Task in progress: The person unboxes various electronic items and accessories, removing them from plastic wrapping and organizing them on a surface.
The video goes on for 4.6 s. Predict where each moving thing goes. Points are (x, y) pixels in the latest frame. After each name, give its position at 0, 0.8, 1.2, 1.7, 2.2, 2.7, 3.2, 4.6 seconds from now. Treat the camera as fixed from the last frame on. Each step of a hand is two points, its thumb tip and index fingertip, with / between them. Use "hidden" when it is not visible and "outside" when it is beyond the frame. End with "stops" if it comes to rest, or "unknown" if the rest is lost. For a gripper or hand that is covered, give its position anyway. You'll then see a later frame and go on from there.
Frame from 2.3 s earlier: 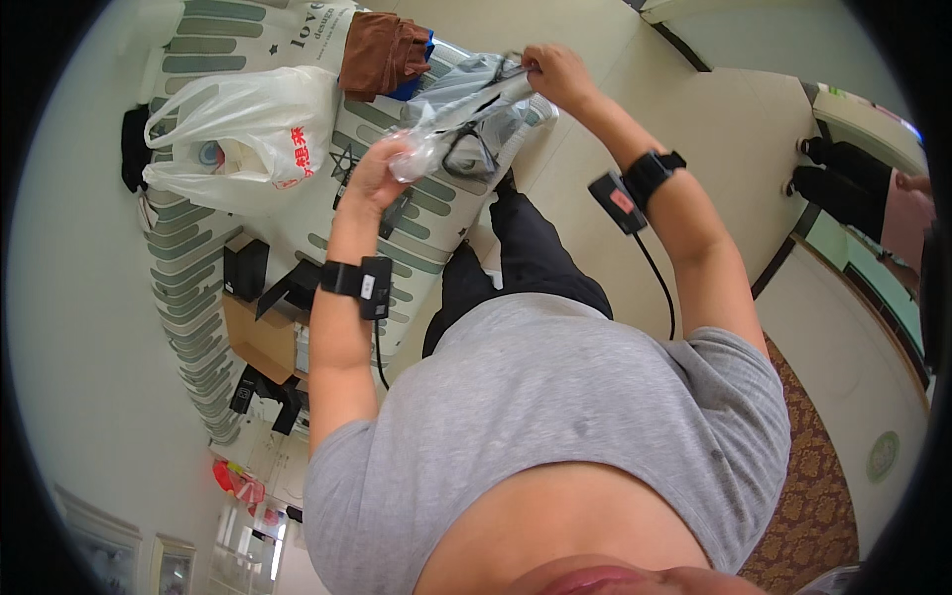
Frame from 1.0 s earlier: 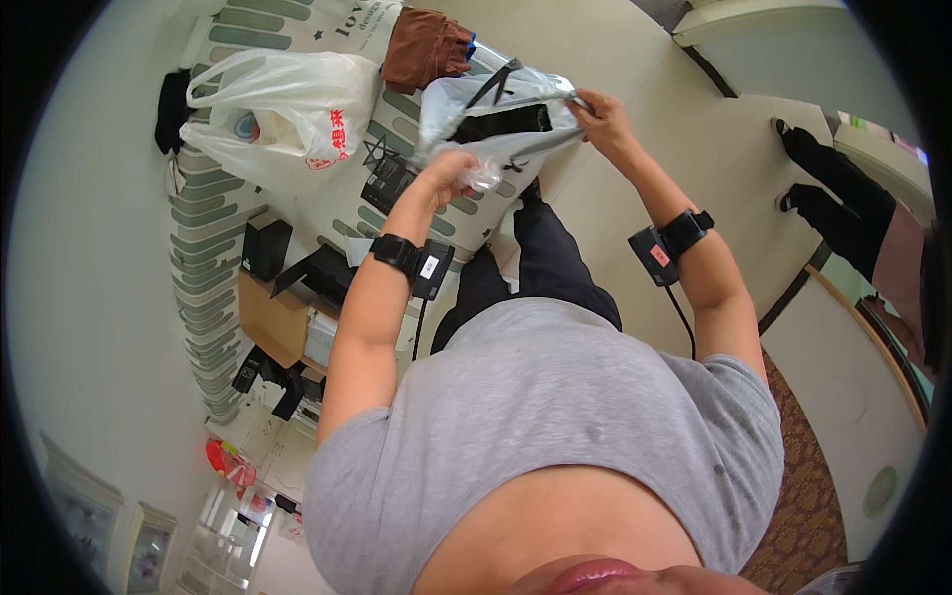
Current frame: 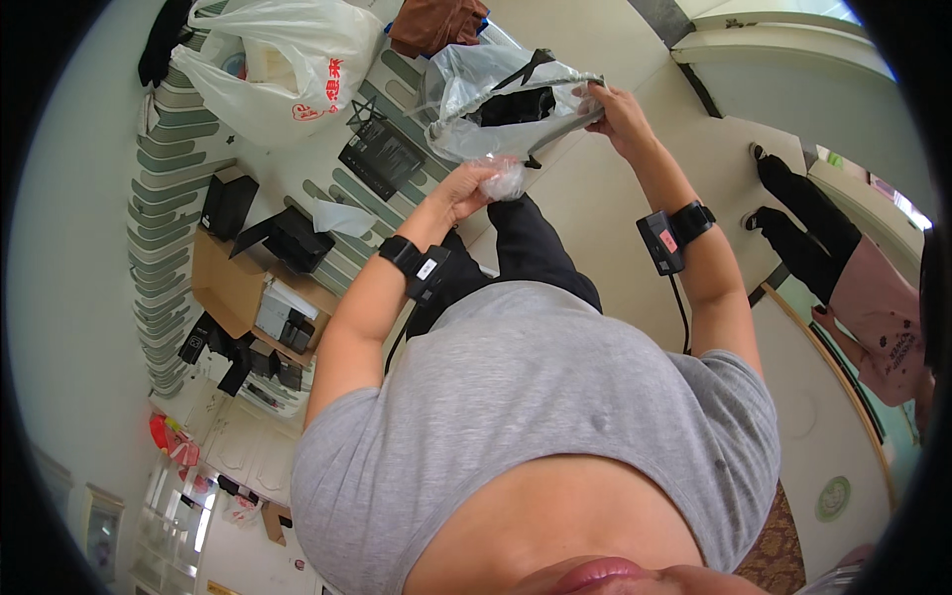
translucent gray drawstring bag: (503, 104) (488, 110) (492, 113) (501, 114) (498, 114) (501, 100) (474, 97) (495, 109)
crumpled clear plastic wrap: (503, 178) (483, 204) (469, 208) (473, 215) (465, 207) (466, 215) (413, 188) (290, 176)
left hand: (504, 172)/(516, 163) (493, 211)/(507, 199) (486, 214)/(499, 202) (493, 221)/(505, 211) (487, 217)/(501, 204) (488, 219)/(501, 205) (426, 174)/(440, 153) (294, 199)/(295, 214)
right hand: (591, 85)/(577, 95) (487, 140)/(477, 136) (488, 102)/(481, 91) (497, 158)/(487, 149) (501, 97)/(496, 83) (522, 140)/(520, 125) (500, 136)/(497, 135) (585, 132)/(593, 93)

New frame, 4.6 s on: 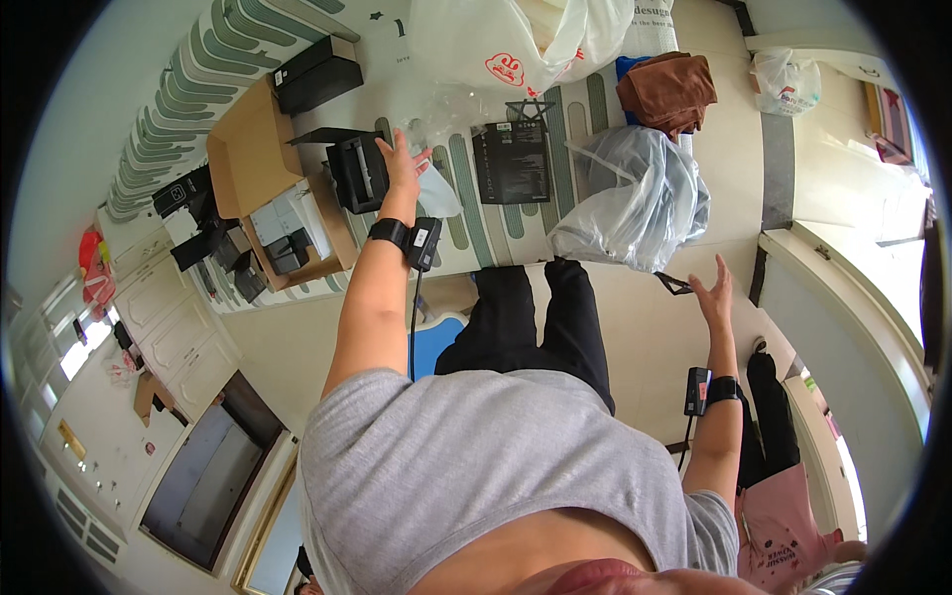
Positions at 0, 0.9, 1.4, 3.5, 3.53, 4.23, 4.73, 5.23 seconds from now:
translucent gray drawstring bag: (637, 201) (642, 208) (664, 213) (668, 285) (668, 283) (657, 283) (648, 268) (646, 257)
left hand: (399, 130)/(380, 142) (575, 243)/(576, 243) (567, 275)/(566, 289) (701, 277)/(719, 255) (701, 271)/(717, 253) (703, 274)/(713, 265) (684, 247)/(694, 251) (695, 262)/(700, 254)
right hand: (693, 280)/(719, 255) (745, 259)/(742, 258) (802, 243)/(799, 245) (708, 264)/(686, 277) (708, 263)/(686, 276) (717, 258)/(702, 265) (684, 269)/(691, 262) (690, 253)/(694, 248)

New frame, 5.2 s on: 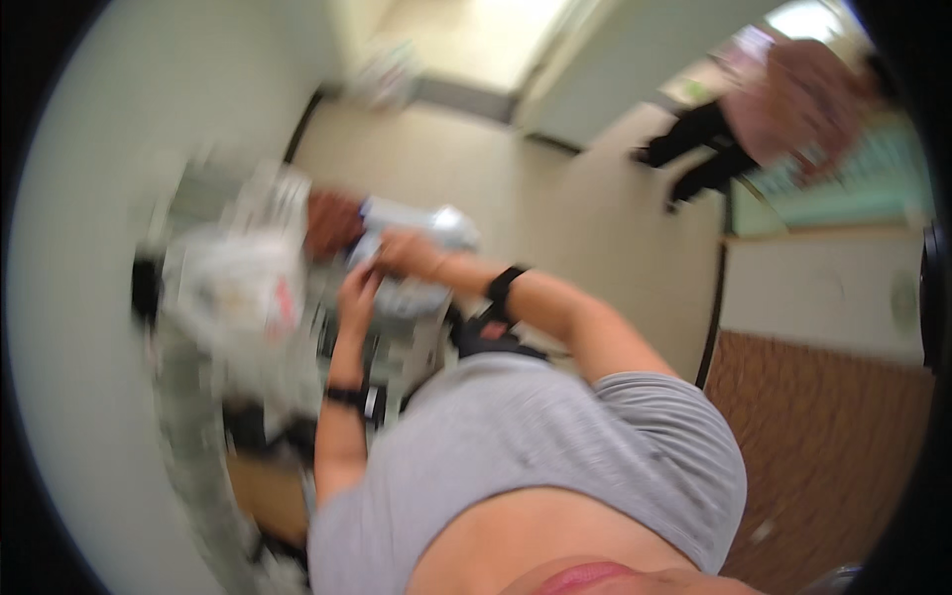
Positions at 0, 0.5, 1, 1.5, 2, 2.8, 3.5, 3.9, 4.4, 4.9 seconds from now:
translucent gray drawstring bag: (405, 290) (393, 266) stops
crumpled clear plastic wrap: (288, 380) (288, 380) (288, 380) (288, 380) (301, 399) (325, 365) (349, 393) (373, 465) (328, 508) (319, 495)
small white plastic pouch: (334, 405) (334, 405) (334, 405) (334, 405) (334, 405) (334, 405) (340, 398) (359, 478) (320, 495) (304, 504)
left hand: (379, 271)/(382, 261) (336, 299)/(333, 294) (361, 420)/(365, 415) (427, 503)/(426, 497) (479, 502)/(481, 494) (432, 500)/(431, 493) (400, 514)/(398, 506) (360, 480)/(353, 472) (327, 481)/(329, 475) (307, 497)/(305, 488)
right hand: (386, 266)/(382, 263) (431, 223)/(439, 225) (330, 277)/(311, 249) (310, 372)/(290, 345) (316, 400)/(291, 387) (329, 357)/(326, 361) (360, 391)/(354, 383) (380, 447)/(367, 448) (337, 497)/(319, 494) (318, 490)/(320, 487)

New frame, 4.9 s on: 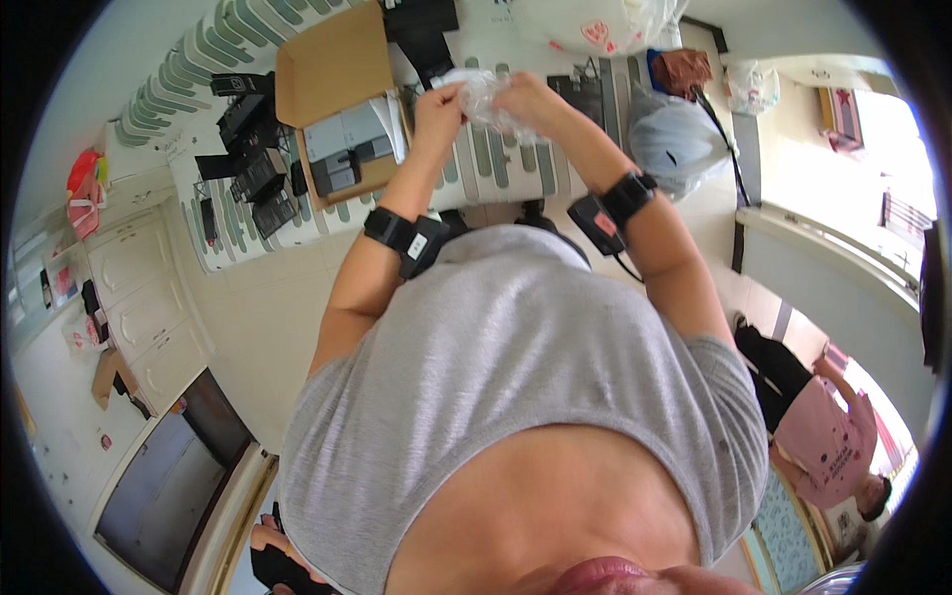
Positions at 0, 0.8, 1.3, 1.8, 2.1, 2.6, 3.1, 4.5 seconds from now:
small white plastic pouch: (464, 89) (434, 80) (430, 81) (441, 80) (446, 83) (442, 102) (444, 103) (420, 176)
left hand: (467, 93)/(479, 89) (463, 106)/(463, 92) (481, 106)/(488, 91) (480, 99)/(487, 88) (484, 109)/(483, 87) (437, 96)/(430, 90) (443, 89)/(445, 90) (382, 181)/(391, 184)
right hand: (491, 106)/(488, 108) (493, 98)/(475, 96) (497, 116)/(493, 117) (474, 105)/(464, 102) (486, 91)/(471, 90) (461, 115)/(455, 100) (449, 106)/(452, 88) outside

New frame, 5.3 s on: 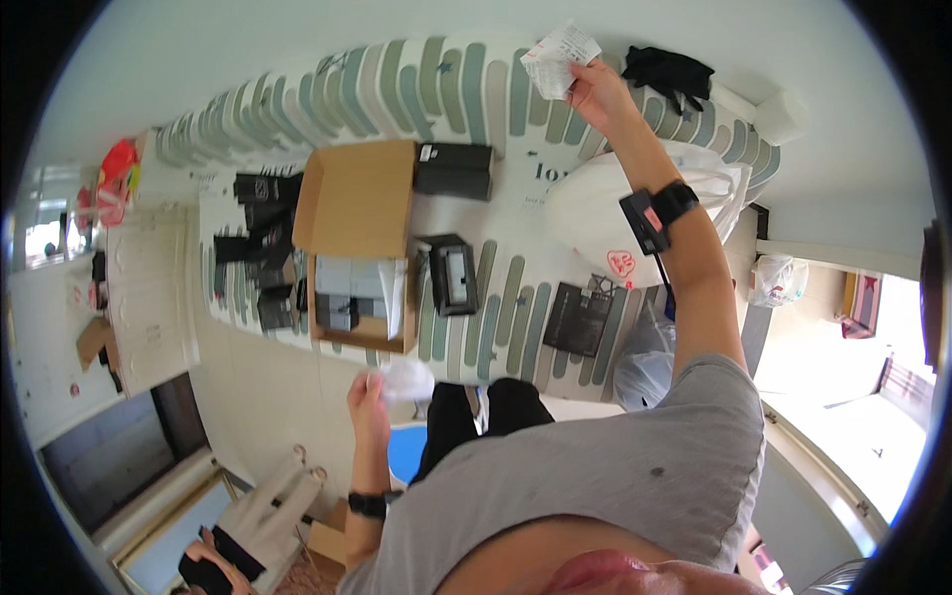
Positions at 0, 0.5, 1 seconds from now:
small white plastic pouch: (406, 381) (402, 355) (374, 355)
printed paper receipt: (558, 62) (392, 363) (306, 463)
left hand: (375, 379)/(381, 382) (383, 345)/(388, 345) (349, 361)/(361, 358)
right hand: (573, 58)/(553, 46) (449, 277)/(423, 263) (398, 395)/(379, 396)

